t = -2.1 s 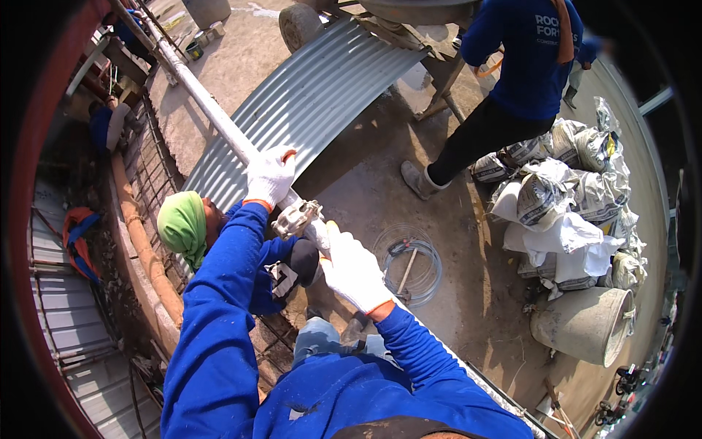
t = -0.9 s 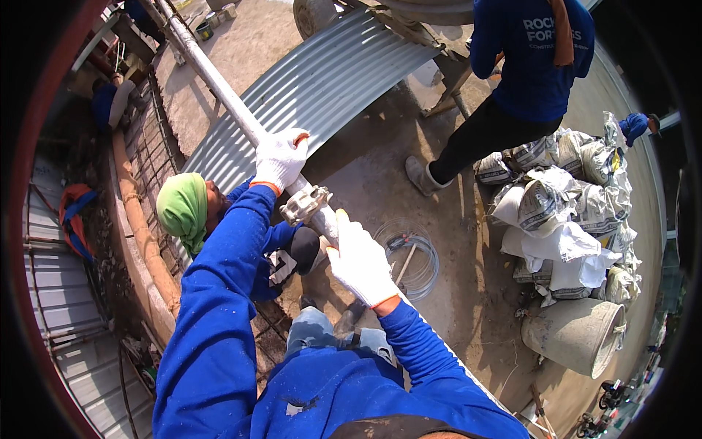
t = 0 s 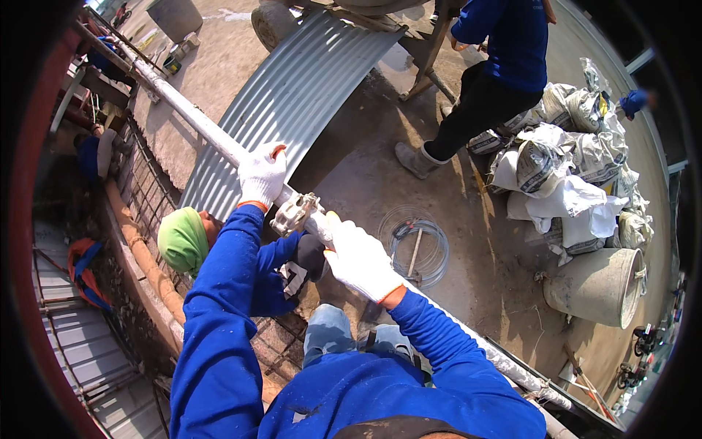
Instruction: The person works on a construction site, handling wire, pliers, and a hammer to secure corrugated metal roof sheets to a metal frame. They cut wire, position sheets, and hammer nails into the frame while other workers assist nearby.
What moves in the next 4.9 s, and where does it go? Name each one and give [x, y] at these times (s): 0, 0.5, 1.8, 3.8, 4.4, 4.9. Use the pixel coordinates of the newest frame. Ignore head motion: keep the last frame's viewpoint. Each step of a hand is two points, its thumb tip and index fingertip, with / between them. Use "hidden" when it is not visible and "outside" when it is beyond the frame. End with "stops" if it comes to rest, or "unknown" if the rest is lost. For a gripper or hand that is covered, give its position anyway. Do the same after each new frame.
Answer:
left hand: [282, 153]/[283, 149] [287, 151]/[288, 146] [290, 142]/[290, 133] [368, 272]/[353, 264] [389, 268]/[372, 261] [396, 269]/[382, 264]
right hand: [329, 252]/[335, 215] [327, 248]/[337, 214] [362, 313]/[347, 285] [420, 250]/[426, 252] [418, 251]/[428, 245] [424, 250]/[429, 248]

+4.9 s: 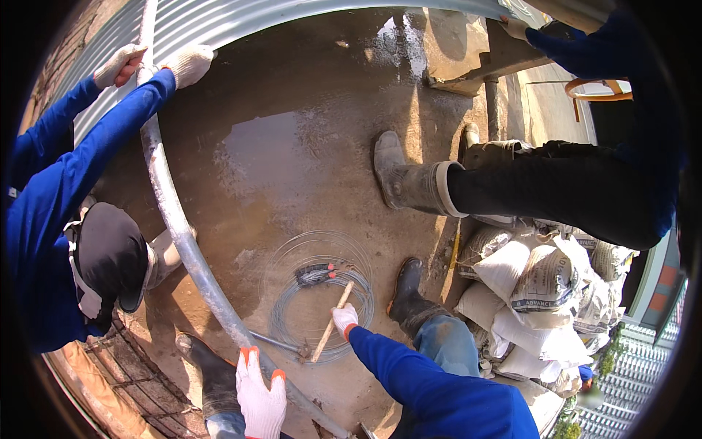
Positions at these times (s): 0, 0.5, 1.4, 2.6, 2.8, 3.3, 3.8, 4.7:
short wooden stick: [332, 322] [365, 280] [358, 350] [348, 364] stops
black-handled cutting pliers: [319, 273] [319, 273] [319, 273] [395, 300] [408, 309] [422, 296] [424, 329] [468, 354]
length of thin steel wire: hidden hidden hidden hidden hidden [328, 253] [411, 238] [438, 243]
left hand: [278, 378]/[253, 351] [263, 374]/[241, 355] [270, 366]/[232, 352] [339, 357]/[323, 346] [326, 346]/[321, 332] [340, 351]/[336, 345] [390, 374]/[389, 359] [326, 290]/[289, 290]
right hand: [331, 309]/[339, 309] [361, 261]/[362, 261] [353, 352]/[354, 346] [391, 320]/[379, 310] [401, 323]/[395, 319] [412, 297]/[410, 289] [426, 323]/[410, 320] [469, 356]/[454, 356]

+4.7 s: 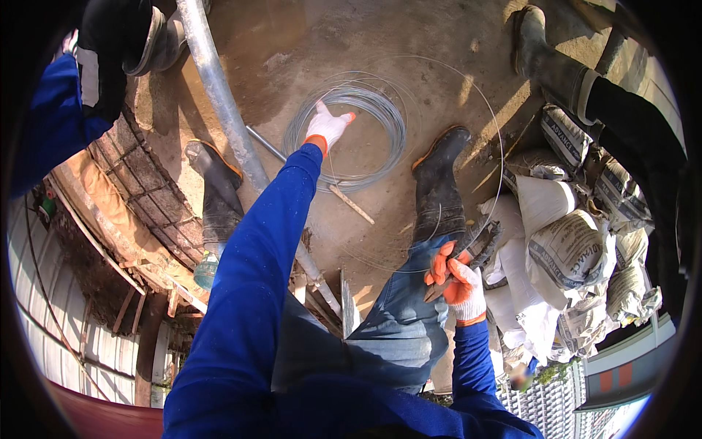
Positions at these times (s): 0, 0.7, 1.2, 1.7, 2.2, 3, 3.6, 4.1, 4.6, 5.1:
black-handled cutting pliers: [461, 259] [487, 229] [462, 194] [469, 185] [459, 128] [504, 165] [400, 303] [415, 263] [394, 249] [386, 244]
length of thin steel wire: [494, 115] [433, 40] [395, 1] [399, 28] [371, 56] [312, 131] [377, 161] [387, 160] [385, 180] [386, 186]
left hand: [353, 114]/[316, 104] [320, 82]/[333, 76] [204, 61]/[234, 63] [236, 62]/[250, 58] [311, 56]/[311, 53] [309, 122]/[319, 120] [370, 186]/[377, 181] [365, 185]/[370, 183] [362, 202]/[363, 206] [356, 207]/[355, 207]
right hand: [460, 262]/[447, 251] [477, 217]/[471, 212] [442, 184]/[436, 182] [440, 172]/[434, 174] [421, 132]/[419, 140] [466, 147]/[468, 125] [397, 321]/[398, 234] [408, 265]/[401, 235] [388, 273]/[384, 237] [380, 264]/[379, 246]

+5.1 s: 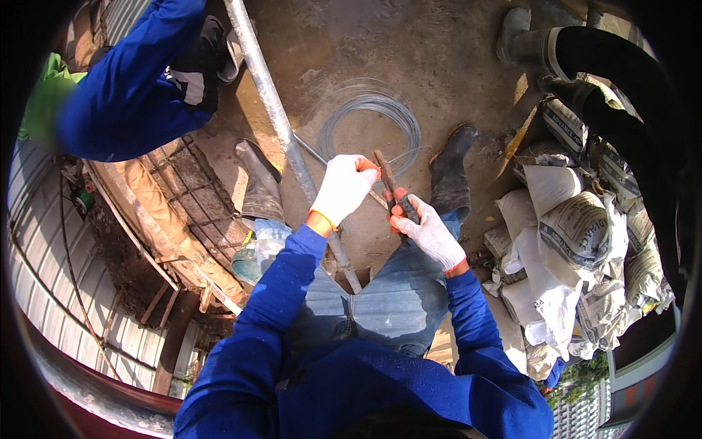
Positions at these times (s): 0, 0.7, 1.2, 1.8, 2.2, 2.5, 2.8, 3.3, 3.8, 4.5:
black-handled cutting pliers: [393, 192] [386, 213] [379, 184] [386, 182] [388, 180] [388, 181] [389, 178] [404, 159] [404, 151] [401, 174]
length of thin steel wire: [395, 158] [392, 175] [394, 152] [387, 145] [392, 150] [392, 144] [372, 148] [338, 186] [322, 265] [355, 37]
left hand: [373, 174]/[373, 176] [369, 187]/[367, 186] [368, 164]/[367, 163] [363, 158]/[366, 155] [369, 164]/[375, 166] [364, 161]/[370, 162] [360, 158]/[365, 157] [305, 167]/[313, 167] [236, 184]/[243, 181] [258, 131]/[270, 122]
right hand: [393, 221]/[393, 209] [378, 226]/[374, 217] [375, 208]/[380, 190] [386, 213]/[382, 185] [387, 222]/[380, 206] [391, 218]/[383, 195] [389, 214]/[384, 201] [398, 178]/[398, 170] [393, 161]/[406, 151] [478, 181]/[463, 163]

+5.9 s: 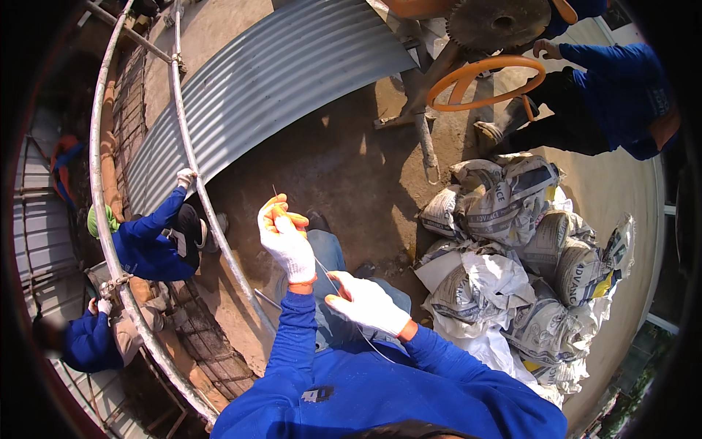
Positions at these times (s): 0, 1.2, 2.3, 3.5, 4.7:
length of thin steel wire: [326, 272] [337, 94] [347, 115] [346, 119] [359, 73]
left hand: [279, 207]/[283, 198] [301, 45]/[301, 44] [338, 120]/[344, 117] [315, 122]/[321, 130] [345, 87]/[349, 83]
right hand: [330, 299]/[333, 276] [368, 132]/[367, 132] [364, 118]/[364, 114] [381, 120]/[389, 117] [373, 52]/[370, 60]

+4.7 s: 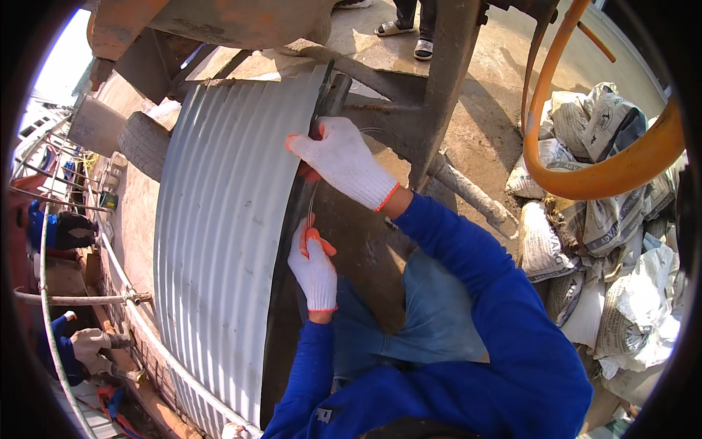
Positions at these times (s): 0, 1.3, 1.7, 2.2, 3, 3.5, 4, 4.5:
length of thin steel wire: [313, 198] [336, 153] [329, 113] [340, 134] [340, 132] [339, 136] [348, 137] hidden
left hand: [312, 238]/[313, 220] [324, 118]/[319, 124] [317, 109]/[312, 98] [331, 122]/[321, 103] [342, 153]/[342, 145] [333, 129]/[337, 128] [340, 132]/[340, 132] [339, 119]/[343, 113]
right hand: [299, 141]/[308, 159] [350, 151]/[344, 148] [328, 127]/[334, 120] [330, 134]/[328, 135] [348, 151]/[341, 158] [342, 149]/[340, 154] [354, 146]/[352, 156] [498, 316]/[497, 314]

